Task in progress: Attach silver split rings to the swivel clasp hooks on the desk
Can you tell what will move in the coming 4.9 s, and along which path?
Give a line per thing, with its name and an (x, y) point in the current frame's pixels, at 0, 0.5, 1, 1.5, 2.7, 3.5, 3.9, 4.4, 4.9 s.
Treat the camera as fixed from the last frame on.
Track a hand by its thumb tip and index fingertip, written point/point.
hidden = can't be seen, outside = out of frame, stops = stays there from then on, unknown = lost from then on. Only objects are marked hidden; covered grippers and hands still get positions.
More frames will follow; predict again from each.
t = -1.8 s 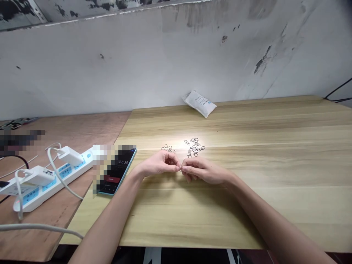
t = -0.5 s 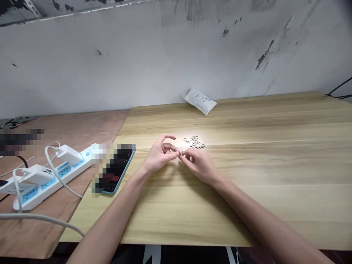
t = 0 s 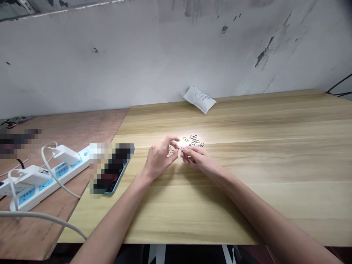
left hand: (176, 151)/(178, 141) (173, 150)/(174, 141) (175, 151)/(176, 142) (175, 149)/(177, 148) (180, 150)/(174, 138) (176, 145)/(176, 140) (171, 145)/(172, 145) (171, 142)/(171, 144) (172, 141)/(171, 140)
right hand: (182, 149)/(183, 159) (188, 143)/(187, 145) (183, 153)/(186, 156) (187, 150)/(193, 159) (182, 147)/(185, 132) (184, 142)/(184, 143) stops

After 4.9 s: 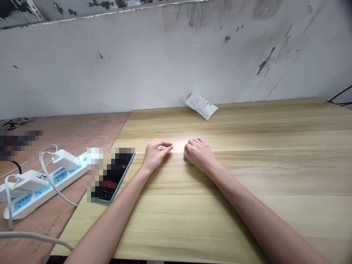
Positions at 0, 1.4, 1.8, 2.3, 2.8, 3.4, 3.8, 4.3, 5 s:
silver swivel clasp hook: hidden hidden (185, 153) (185, 157) (181, 150) (180, 152) (179, 152) (182, 150) (183, 165)
silver split ring: hidden (176, 149) (176, 150) (178, 151) (178, 151) (179, 152) (178, 151) (180, 150) (183, 162)
left hand: (173, 147)/(172, 146) (176, 148)/(176, 148) (177, 150)/(177, 150) (178, 151)/(180, 151) (179, 152)/(177, 154) (179, 153)/(178, 152) (179, 150)/(178, 150) (179, 152)/(178, 153) (170, 153)/(172, 150)
right hand: (187, 147)/(188, 151) (188, 151)/(188, 155) (186, 152)/(187, 153) (187, 157)/(187, 160) (183, 149)/(183, 151) (182, 152)/(180, 147) (179, 153)/(176, 154) (183, 150)/(181, 155) (193, 147)/(195, 153)

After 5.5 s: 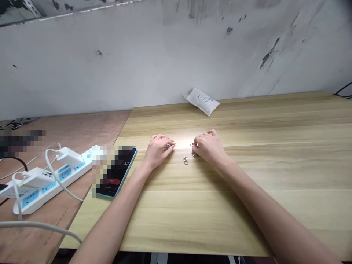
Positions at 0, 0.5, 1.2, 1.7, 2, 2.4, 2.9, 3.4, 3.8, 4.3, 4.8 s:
silver swivel clasp hook: (193, 144) (187, 148) (184, 143) (182, 144) (182, 146) (182, 146) (182, 146) (189, 161) (189, 161) (189, 161) hidden
silver swivel clasp hook: hidden hidden hidden hidden hidden hidden hidden hidden hidden (190, 150) (182, 147)
left hand: (174, 146)/(174, 148) (177, 149)/(177, 149) (182, 150)/(181, 150) (181, 146)/(180, 146) (183, 149)/(181, 149) (181, 144)/(176, 142) (181, 146)/(180, 148) (183, 157)/(183, 158) (168, 149)/(169, 147) (172, 148)/(174, 144) (177, 150)/(179, 150)
right hand: (197, 144)/(198, 149) (189, 148)/(191, 151) (184, 141)/(183, 143) (179, 147)/(176, 153) (181, 148)/(176, 154) (177, 150)/(174, 153) (183, 146)/(183, 154) (194, 147)/(198, 154) (198, 152)/(199, 159) (193, 148)/(194, 153) (182, 149)/(183, 151)

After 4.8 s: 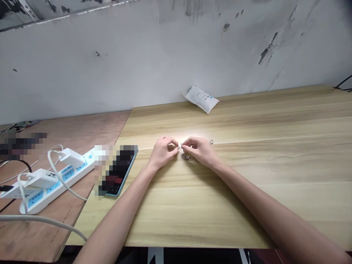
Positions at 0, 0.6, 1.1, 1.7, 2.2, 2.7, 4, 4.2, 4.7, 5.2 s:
right hand: (182, 146)/(183, 149) (181, 144)/(180, 143) (180, 146)/(180, 148) (180, 146)/(180, 149) (184, 140)/(182, 142) (183, 141)/(184, 144) (182, 145)/(179, 147) (184, 147)/(181, 149) (182, 144)/(179, 144) (181, 147)/(179, 148)

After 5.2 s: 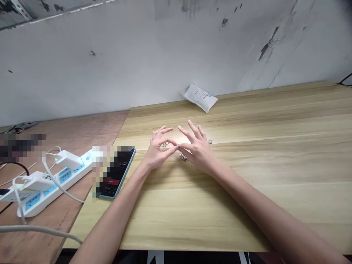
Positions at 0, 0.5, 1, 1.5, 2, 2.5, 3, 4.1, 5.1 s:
silver swivel clasp hook: (178, 146) (180, 151) (176, 162) stops
silver split ring: (177, 146) (179, 150) (178, 161) (178, 161) (178, 161) (178, 161) hidden hidden hidden
silver swivel clasp hook: hidden hidden (192, 151) (189, 149) (188, 147) (184, 145) (179, 146) stops
silver split ring: hidden hidden hidden (168, 153) (168, 153) (171, 150) (174, 147) (175, 144) (177, 148)
left hand: (177, 147)/(177, 147) (170, 145)/(171, 145) (170, 154)/(169, 155) (169, 152)/(169, 154) (167, 150)/(168, 153) (171, 145)/(172, 147) (173, 147)/(174, 147) (174, 146)/(175, 146) (175, 147)/(175, 149)
right hand: (179, 148)/(177, 148) (182, 151)/(182, 155) (193, 143)/(192, 145) (193, 147)/(195, 153) (193, 147)/(193, 151) (185, 144)/(185, 145) (180, 148)/(178, 149) (182, 149)/(181, 151) (182, 146)/(180, 146)

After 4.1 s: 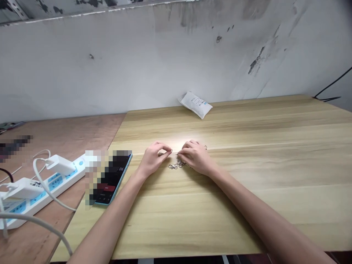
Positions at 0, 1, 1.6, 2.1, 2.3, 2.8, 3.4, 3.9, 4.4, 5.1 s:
silver split ring: (172, 150) (174, 153) stops

